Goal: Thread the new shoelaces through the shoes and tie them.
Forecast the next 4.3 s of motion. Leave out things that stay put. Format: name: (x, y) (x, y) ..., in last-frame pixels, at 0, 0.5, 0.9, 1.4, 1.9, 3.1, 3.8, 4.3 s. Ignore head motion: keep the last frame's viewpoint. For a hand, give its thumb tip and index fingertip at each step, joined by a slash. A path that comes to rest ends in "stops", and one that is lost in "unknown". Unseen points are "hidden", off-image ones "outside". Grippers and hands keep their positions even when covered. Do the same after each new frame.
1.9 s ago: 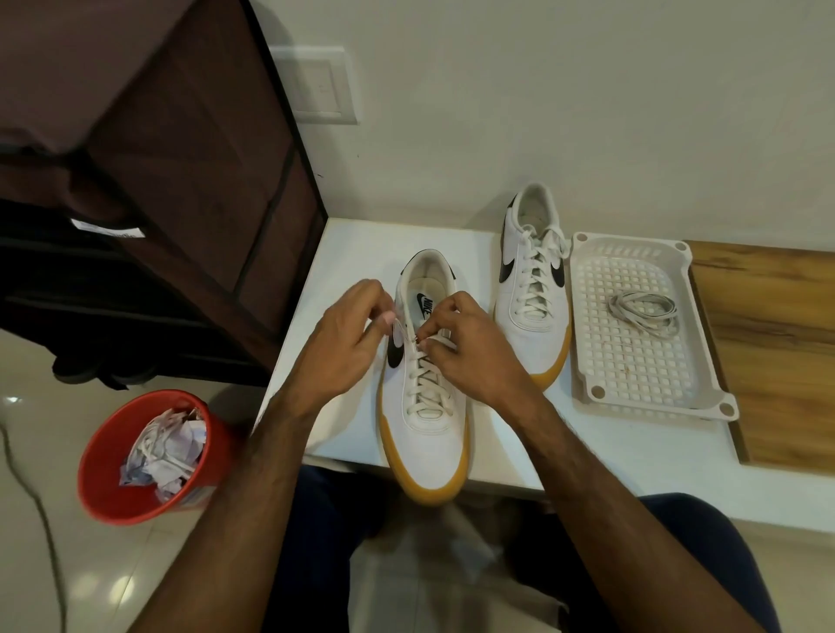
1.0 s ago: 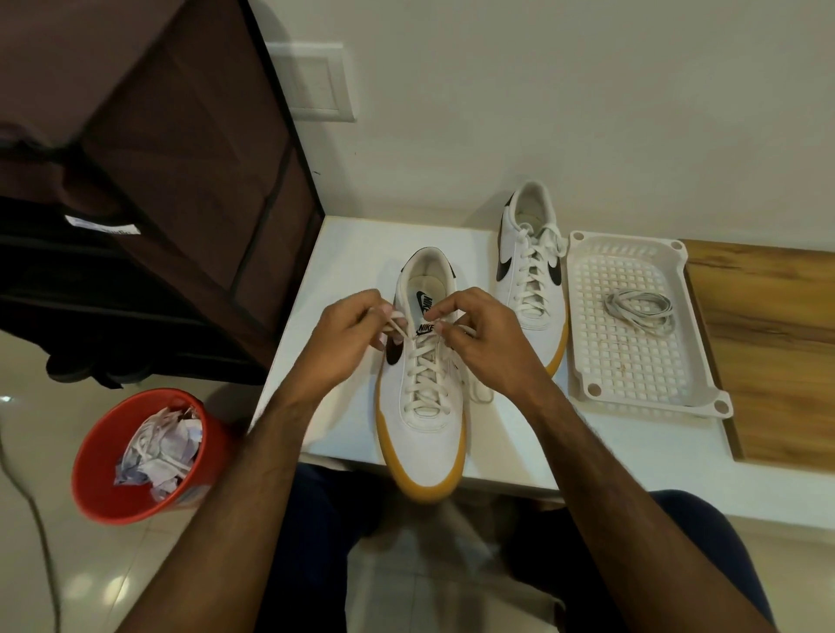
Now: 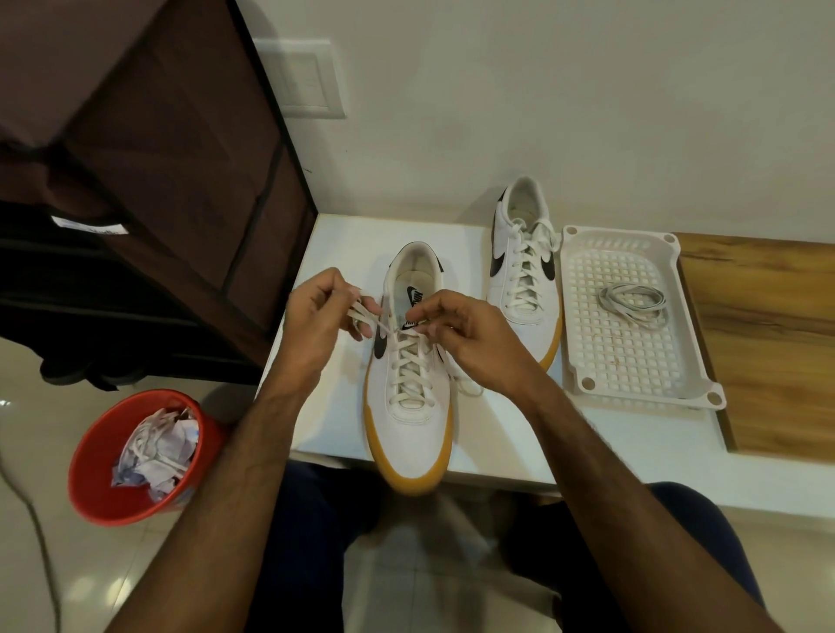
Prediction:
left hand: (351, 289)/(354, 308) (289, 254)/(298, 273) (353, 295)/(341, 308) (412, 285)/(399, 299) (325, 241)/(335, 275) (401, 306)/(411, 300) (421, 327)/(416, 310) (415, 321)/(427, 303)
right hand: (444, 327)/(414, 316) (441, 337)/(407, 320) (412, 346)/(407, 332) (392, 327)/(386, 281) (414, 330)/(395, 326) (421, 319)/(441, 314) (427, 330)/(436, 322) (435, 327)/(437, 323)

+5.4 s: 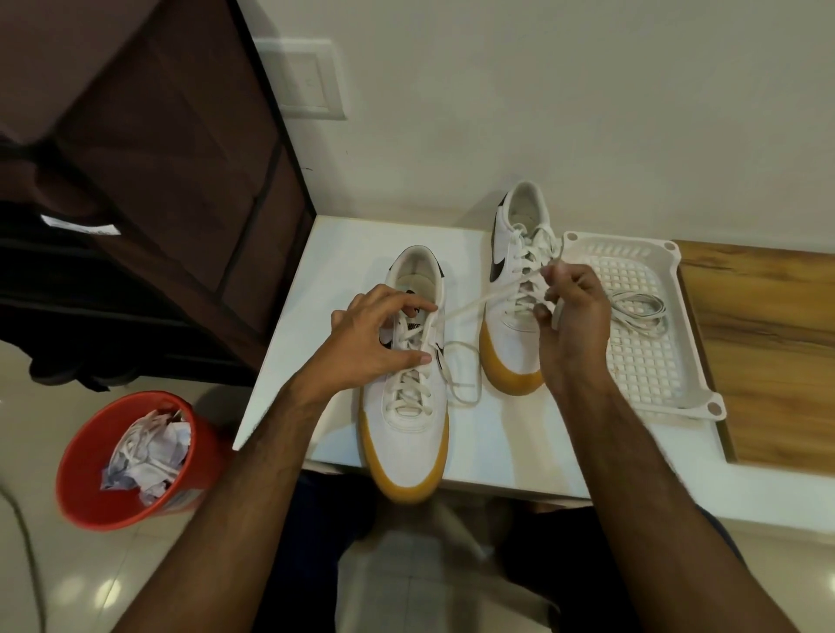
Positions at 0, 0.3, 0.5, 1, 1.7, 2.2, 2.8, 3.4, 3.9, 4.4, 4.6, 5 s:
white shoelace: (417, 350) (415, 354) (420, 356) (438, 360) (417, 354) (420, 356) (407, 362) (407, 362) (406, 361) (404, 348) stops
left hand: (429, 358)/(433, 306) (416, 347)/(419, 309) (416, 348)/(423, 321) (446, 363)/(444, 356) (408, 326)/(398, 324) (414, 325)/(412, 346) (383, 331)/(396, 316) (390, 333)/(385, 324) (385, 317)/(382, 319) (286, 249)/(284, 247) (374, 304)/(364, 308) (371, 294)/(366, 313)
right hand: (550, 269)/(548, 276) (490, 287)/(487, 283) (493, 290)/(507, 261) (519, 319)/(557, 254) (578, 252)/(574, 278) (489, 284)/(478, 288) (411, 316)/(408, 313) (411, 314)/(401, 316) (410, 319)/(406, 295) (439, 300)/(433, 285) (435, 313)/(420, 301) (431, 322)/(405, 308)

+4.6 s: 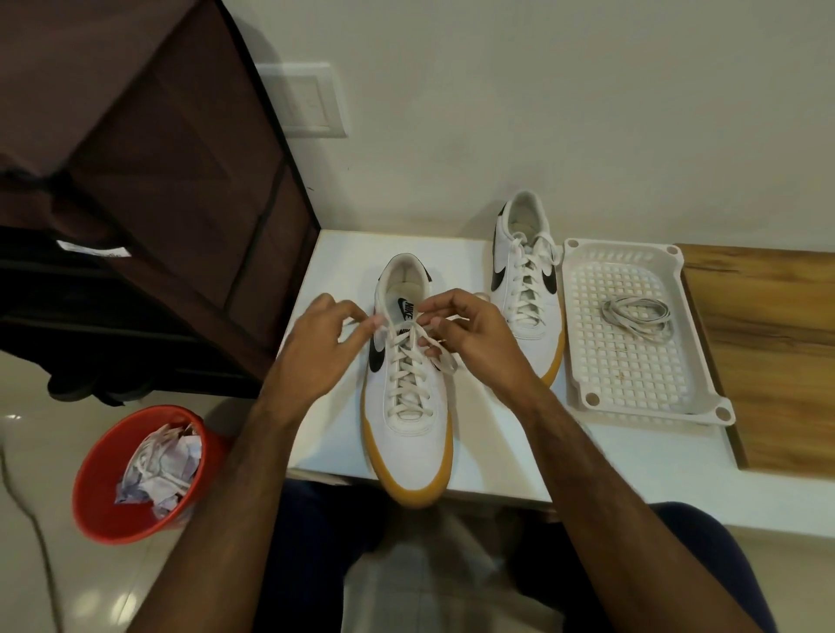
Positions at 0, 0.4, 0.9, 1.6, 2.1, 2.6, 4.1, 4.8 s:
white shoelace: (407, 362) (408, 362) (408, 360) (408, 358) (390, 407) (382, 410) (404, 341) (406, 348)
left hand: (376, 315)/(367, 319) (374, 306)/(369, 325) (302, 275)/(294, 284) (358, 306)/(347, 342) (337, 100)/(344, 190) (355, 116)/(367, 9) (376, 252)/(385, 258) (392, 292)/(411, 281)
right hand: (437, 322)/(422, 312) (434, 332)/(407, 318) (437, 328)/(410, 314) (450, 297)/(463, 338) (439, 87)/(452, 186) (403, 137)/(377, 117) (428, 303)/(419, 295) (430, 315)/(422, 310)

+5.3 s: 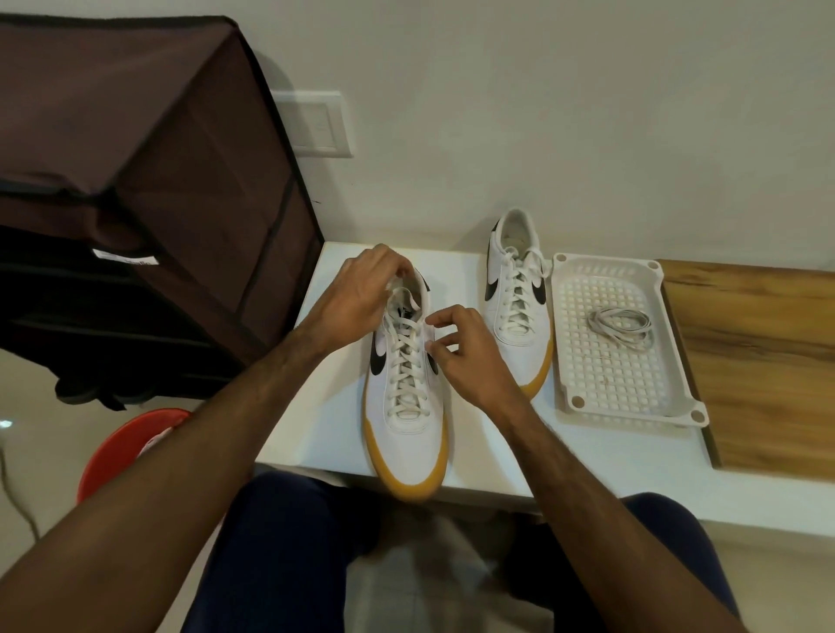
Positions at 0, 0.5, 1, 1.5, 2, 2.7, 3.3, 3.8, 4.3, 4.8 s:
white sneaker with gum sole: (407, 389) (406, 386) (361, 332) (338, 277) (340, 309) stops
white sneaker with gum sole: (518, 309) (518, 309) (518, 309) (518, 309) (513, 310) (448, 413) (451, 418) (451, 418) (451, 418) (447, 412)
white shoelace: (406, 350) (339, 291) stops
white shoelace: (519, 288) (519, 288) (519, 288) (519, 288) (519, 288) (519, 288) (447, 375) (447, 383) stops
left hand: (394, 292)/(405, 278) (375, 288)/(364, 283) (358, 307)/(341, 293) (361, 301)/(350, 269) (487, 358)/(487, 311) (436, 382)/(429, 338) (417, 326)/(425, 340) (339, 198)/(347, 196) (445, 382)/(440, 339) (452, 392)/(437, 345)
right hand: (429, 340)/(429, 320) (385, 401)/(434, 329) (346, 326)/(387, 282) (384, 314)/(402, 290) (500, 324)/(540, 310) (441, 421)/(479, 398) (482, 325)/(479, 335) (556, 210)/(536, 210) (467, 361)/(465, 346) (453, 356)/(451, 354)

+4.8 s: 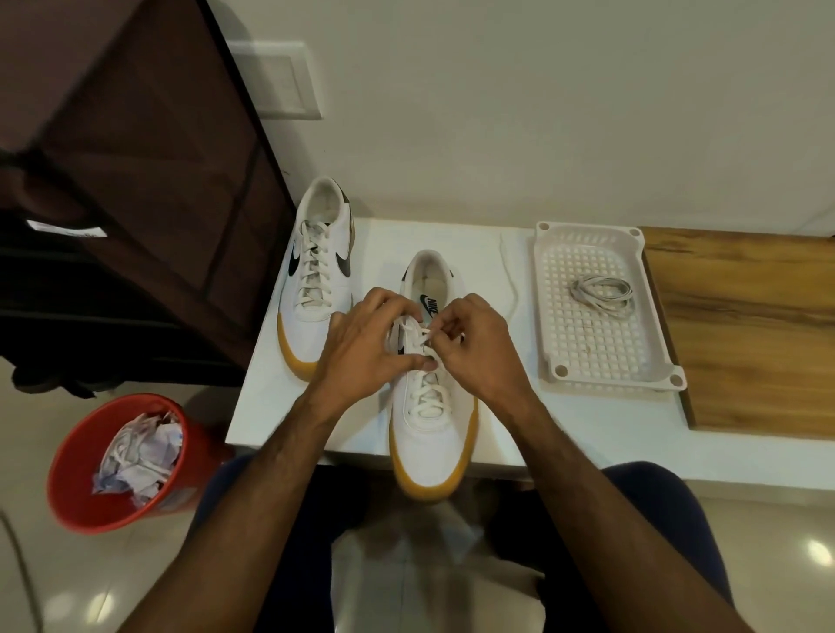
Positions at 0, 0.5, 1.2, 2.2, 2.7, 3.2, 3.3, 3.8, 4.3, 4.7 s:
left hand: (436, 366)/(418, 319) (437, 364)/(417, 317) (439, 364)/(420, 315) (439, 366)/(420, 316) (436, 366)/(420, 315) (437, 367)/(420, 315) (436, 368)/(419, 316) (431, 369)/(414, 317) (431, 345)/(429, 324) (434, 334)/(433, 316)
right hand: (436, 330)/(434, 328) (427, 328)/(423, 321) (440, 314)/(439, 306) (432, 323)/(433, 326) (455, 312)/(456, 291) (465, 290)/(459, 299) (478, 292)/(470, 298) (422, 323)/(428, 321) (512, 342)/(511, 352) (451, 334)/(453, 331)

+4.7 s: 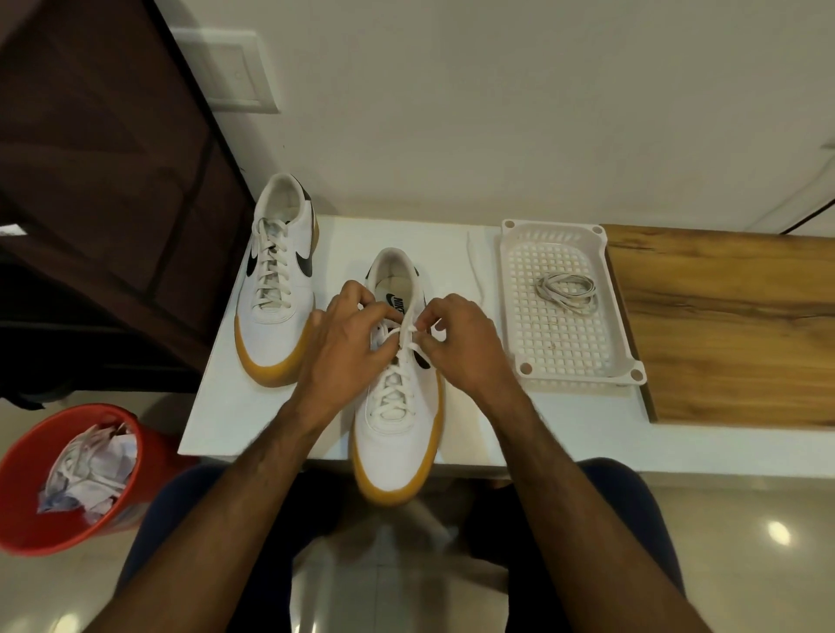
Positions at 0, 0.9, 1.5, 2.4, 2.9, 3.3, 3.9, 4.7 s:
white sneaker with gum sole: (397, 388) (393, 382) (386, 381) (388, 380) (389, 381) (390, 380) (388, 379) (395, 370)
white shoelace: (398, 364) (395, 351) (383, 346) (382, 340) (391, 356) (388, 352) (387, 363) (392, 362)
left hand: (397, 335)/(396, 316) (405, 327)/(402, 312) (346, 284)/(350, 276) (291, 287)/(313, 280) (404, 327)/(405, 320) (297, 283)/(299, 281) (389, 308)/(396, 302) (369, 309)/(380, 301)
right hand: (414, 334)/(416, 330) (406, 342)/(406, 320) (408, 341)/(406, 320) (412, 341)/(415, 322) (411, 339)/(415, 322) (417, 346)/(419, 322) (414, 340)/(399, 319) (387, 327)/(395, 324)

